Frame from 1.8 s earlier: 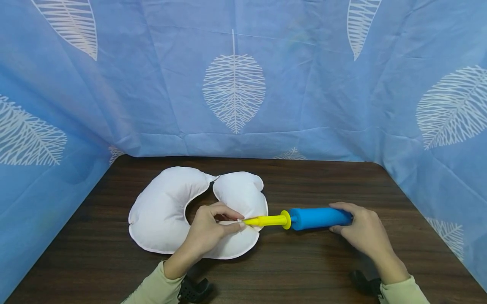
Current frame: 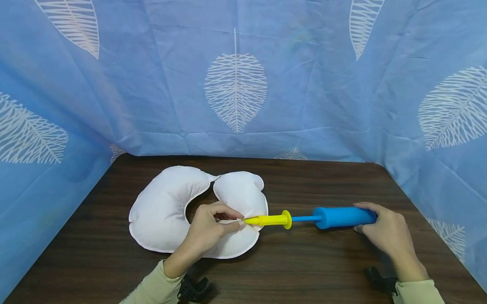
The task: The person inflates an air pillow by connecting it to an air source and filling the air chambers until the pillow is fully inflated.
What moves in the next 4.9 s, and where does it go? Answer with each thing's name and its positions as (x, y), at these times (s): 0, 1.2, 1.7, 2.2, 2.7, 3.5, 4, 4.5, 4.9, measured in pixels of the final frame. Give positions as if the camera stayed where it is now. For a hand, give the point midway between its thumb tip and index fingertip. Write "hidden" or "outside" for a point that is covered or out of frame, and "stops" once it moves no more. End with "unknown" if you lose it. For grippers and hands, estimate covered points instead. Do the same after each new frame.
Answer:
blue and yellow hand air pump: (323, 218) (327, 219) (300, 220) (326, 220) (299, 220) (308, 219) (315, 221) (299, 220) (318, 220)
right hand: (363, 215) (368, 216) (329, 219) (367, 216) (330, 219) (341, 218) (351, 218) (330, 219) (355, 218)

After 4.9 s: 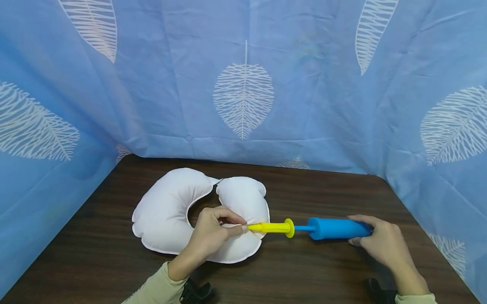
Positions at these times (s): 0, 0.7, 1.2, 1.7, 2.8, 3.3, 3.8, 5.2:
blue and yellow hand air pump: (319, 228) (303, 228) (321, 227) (307, 228) (323, 228) (300, 227) stops
right hand: (357, 228) (334, 228) (358, 225) (342, 227) (364, 226) (327, 226) (281, 230) (275, 231)

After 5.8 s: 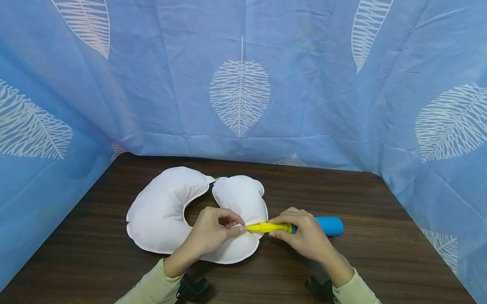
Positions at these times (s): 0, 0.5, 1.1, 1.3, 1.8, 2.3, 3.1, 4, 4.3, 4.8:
blue and yellow hand air pump: (297, 227) (334, 231) (372, 236) (382, 239) (386, 243) stops
left hand: (249, 228) (229, 210) (238, 220) stops

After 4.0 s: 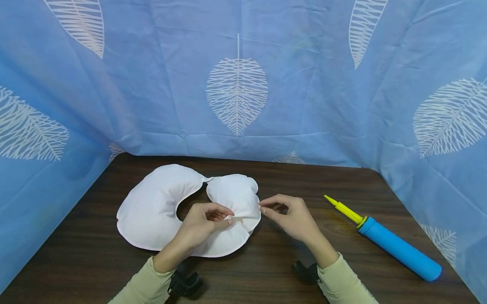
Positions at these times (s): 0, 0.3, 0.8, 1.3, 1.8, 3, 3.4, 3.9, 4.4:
right hand: (266, 209) (255, 219) (249, 222) (249, 219) (249, 216) (247, 221) (242, 224) stops

